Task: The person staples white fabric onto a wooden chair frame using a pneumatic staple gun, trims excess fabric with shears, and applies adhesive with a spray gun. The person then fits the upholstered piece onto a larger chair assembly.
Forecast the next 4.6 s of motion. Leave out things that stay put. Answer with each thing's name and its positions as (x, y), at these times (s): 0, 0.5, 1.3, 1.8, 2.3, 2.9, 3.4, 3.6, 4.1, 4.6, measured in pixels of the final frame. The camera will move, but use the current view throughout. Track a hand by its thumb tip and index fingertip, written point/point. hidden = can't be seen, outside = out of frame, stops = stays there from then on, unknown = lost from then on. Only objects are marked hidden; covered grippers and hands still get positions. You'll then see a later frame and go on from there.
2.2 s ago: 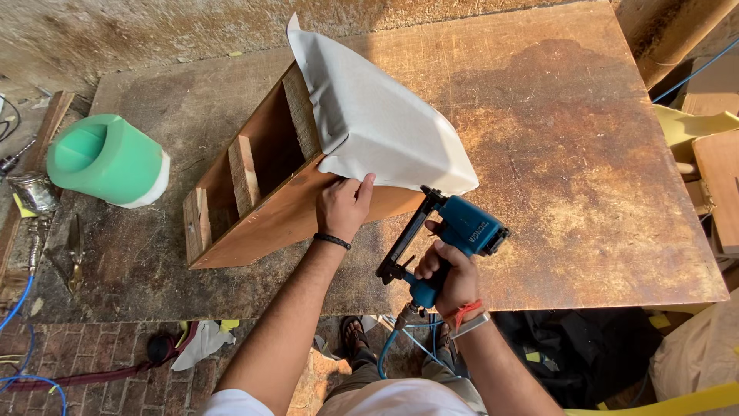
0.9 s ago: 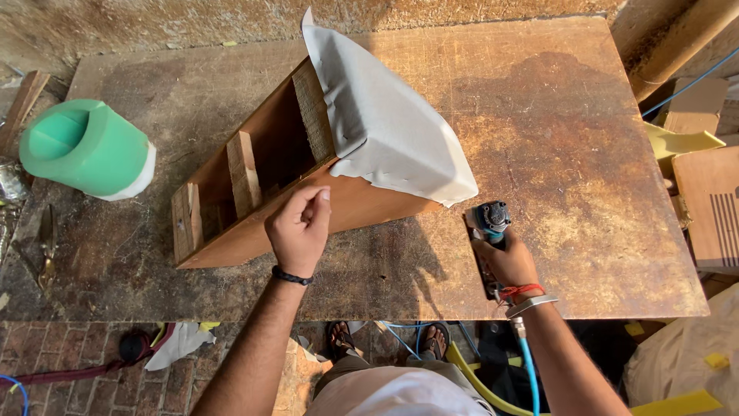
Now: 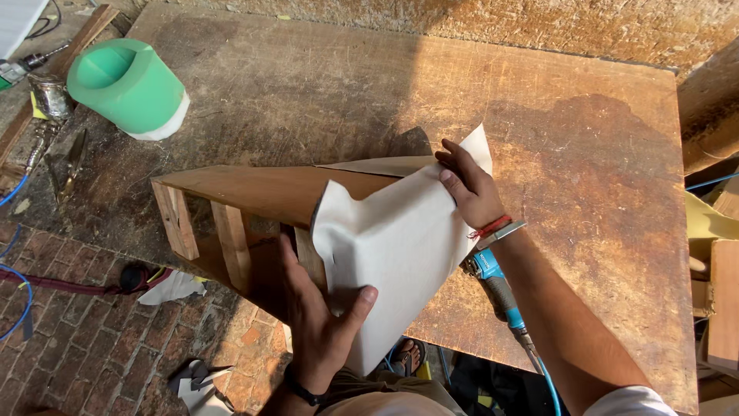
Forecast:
wooden chair frame piece: (294, 237) (311, 246) (209, 182) (128, 201) stops
white upholstery fabric: (398, 248) (406, 246) (249, 240) (214, 272) (214, 272) (214, 272) (214, 272) (214, 272) (214, 272) (204, 271)
large brass-handled shears: (72, 168) (72, 168) (72, 168) (72, 168) (72, 168) (86, 179) (88, 198) (61, 240) (195, 347) outside
left hand: (370, 297)/(295, 246) (312, 279)/(326, 281) (98, 196)/(125, 196) (0, 232)/outside outside outside outside outside outside/(54, 376) (142, 304)/(127, 303)
right hand: (445, 170)/(449, 137) (447, 151)/(452, 151) (331, 268)/(345, 285) (122, 313)/(154, 291) (111, 309)/(96, 312) (8, 247)/(10, 247) outside outside outside outside

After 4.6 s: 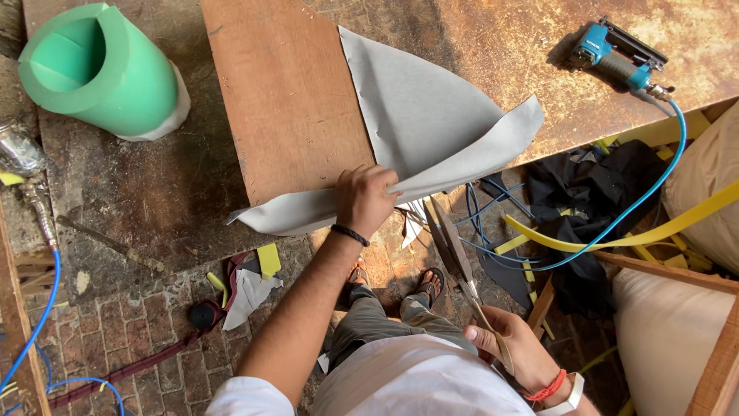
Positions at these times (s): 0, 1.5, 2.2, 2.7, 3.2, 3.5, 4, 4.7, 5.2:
white upholstery fabric: (421, 133) (427, 136) (421, 137) (430, 140) (419, 159) (413, 157) (417, 160) (429, 162) (431, 118)
large brass-handled shears: (465, 283) (442, 283) (465, 305) (385, 281) (373, 229) (397, 223) (424, 211) (510, 174) (537, 110)
narrow white fabric strip: hidden hidden hidden hidden hidden hidden (435, 171) (387, 103) (356, 59)
left hand: (398, 186)/(389, 190) (401, 220)/(396, 225) (427, 197)/(409, 165) (420, 178)/(404, 174) (414, 194)/(400, 191) (416, 200)/(402, 195) (410, 189)/(391, 188) (375, 99)/(370, 116) (406, 189)/(378, 129)
right hand: (463, 330)/(471, 338) (429, 319)/(442, 344) (448, 345)/(445, 359) (394, 327)/(373, 333) (339, 242)/(321, 259) (366, 231)/(347, 248) (400, 215)/(381, 231) (486, 195)/(479, 220) (527, 131)/(542, 151)

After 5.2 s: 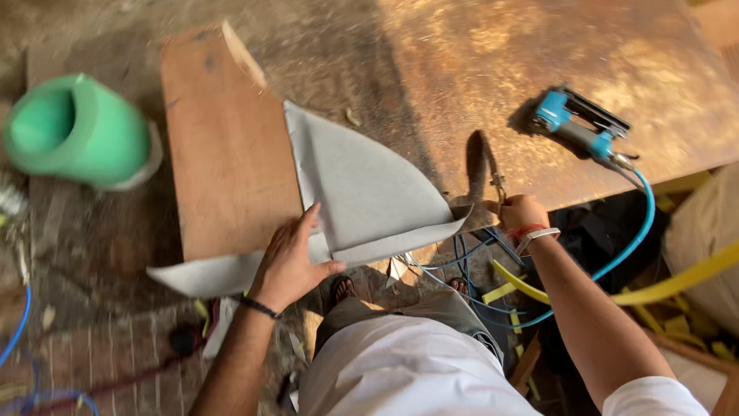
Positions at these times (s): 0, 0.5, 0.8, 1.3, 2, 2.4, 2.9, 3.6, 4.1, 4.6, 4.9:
white upholstery fabric: (358, 202) (343, 183) (346, 193) (352, 200) (349, 188) (347, 191) (347, 193) (352, 187) (342, 185) stops
large brass-handled shears: (494, 179) (476, 150) stops
narrow white fabric strip: (322, 131) (298, 96) stops
left hand: (338, 265)/(313, 206) (321, 245)/(311, 243) (330, 246)/(328, 242) (345, 254)/(345, 256) (398, 239)/(400, 227) (398, 248)/(408, 232) (396, 247)/(400, 236) (393, 235)/(399, 234) (433, 233)/(425, 192) (430, 233)/(415, 209) (434, 223)/(398, 165)
right hand: (482, 200)/(498, 221) (410, 253)/(410, 250) (360, 251)/(347, 241) (380, 260)/(372, 256) (451, 201)/(454, 199) (442, 207)/(440, 207) (435, 233)/(426, 221) (448, 224)/(446, 205) (441, 209)/(439, 206) (442, 202)/(435, 199) (435, 212)/(432, 201)

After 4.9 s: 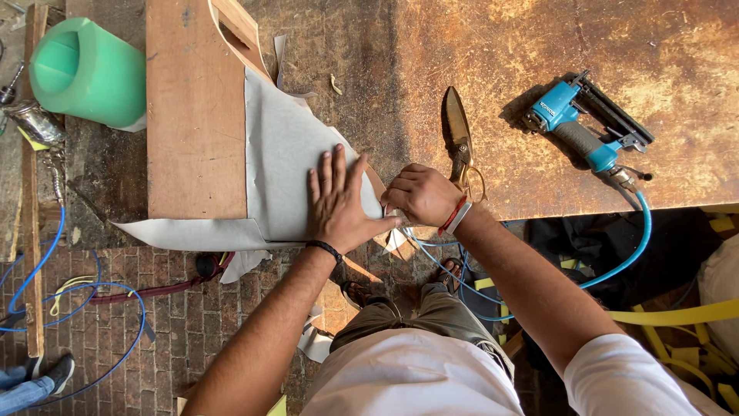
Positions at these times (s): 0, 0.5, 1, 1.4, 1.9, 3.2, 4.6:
blue pneumatic staple gun: (587, 125) (592, 126) (584, 124) (506, 231) (437, 259) (438, 241) (300, 194)
wooden chair frame piece: (225, 133) (227, 129) (233, 138) (229, 137) (230, 141) (228, 136) (208, 148)
left hand: (390, 223)/(361, 156) (382, 201)/(374, 150) (396, 235)/(383, 221) (395, 216)/(384, 214) (391, 206)/(381, 213) (374, 192)/(392, 175) (277, 265)/(274, 239)
right hand: (391, 212)/(389, 201) (542, 145)/(559, 120) (543, 144)/(584, 98) (485, 248)/(500, 236) (435, 259)/(440, 264) (437, 241)/(423, 239) (298, 219)/(317, 196)

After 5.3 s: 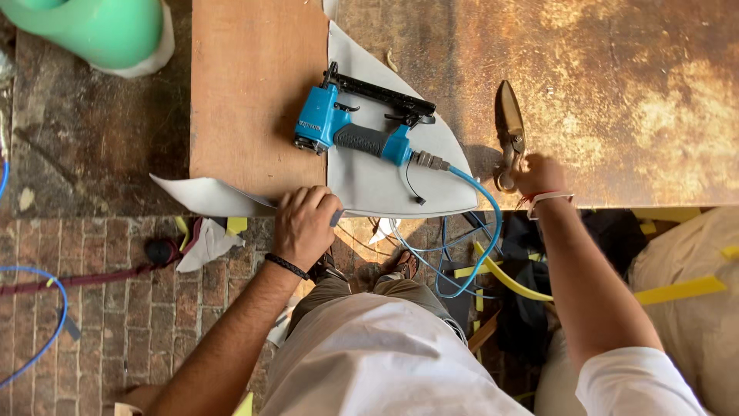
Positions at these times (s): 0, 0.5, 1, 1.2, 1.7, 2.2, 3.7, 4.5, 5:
white upholstery fabric: (381, 168) (373, 165) (378, 185) (377, 189) (386, 189) (387, 189) (383, 188) (372, 157) (368, 160)
large brass-handled shears: (513, 139) (522, 148) (424, 309) (374, 329) (363, 318) (362, 327) (414, 324) (546, 118) (544, 136)
left hand: (331, 211)/(336, 206) (331, 204)/(329, 205) (334, 226)/(338, 226) (344, 231)/(341, 235) (345, 229)/(344, 236) (349, 226)/(348, 234) (339, 222)/(345, 222) (337, 212)/(334, 204) (333, 203)/(338, 208)
right hand: (501, 164)/(521, 151) (507, 169)/(508, 175) (416, 354)/(418, 364) (360, 371)/(370, 389) (349, 347)/(353, 378) (351, 347)/(355, 381) (395, 362)/(396, 382) (536, 138)/(563, 122) (367, 216)/(367, 203)

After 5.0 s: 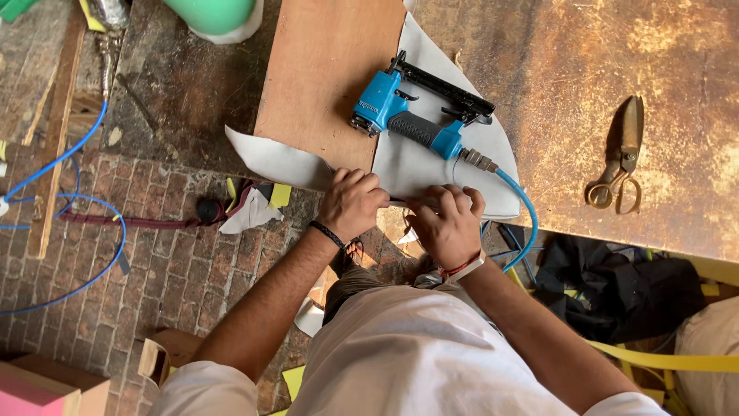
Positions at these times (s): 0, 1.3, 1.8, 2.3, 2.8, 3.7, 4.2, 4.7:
blue pneumatic staple gun: (419, 112) (419, 112) (434, 172) (398, 237) (401, 217) (401, 204) (360, 224) (329, 215)
white upholstery fabric: (421, 162) (416, 175) (429, 150) (441, 161) (443, 150) (448, 143) (433, 157) (424, 158)
left hand: (378, 198)/(382, 204) (394, 188)/(388, 182) (400, 189)/(392, 186) (404, 184)/(396, 187) (388, 157)/(388, 157) (339, 166)/(328, 159) (346, 176)/(335, 170) (346, 166)/(343, 164)
right hand: (410, 215)/(413, 203) (410, 180)/(425, 151) (423, 205)/(445, 209) (397, 260)/(409, 259) (402, 230)/(406, 240) (401, 223)/(407, 233) (364, 243)/(367, 249) (337, 241)/(340, 245)

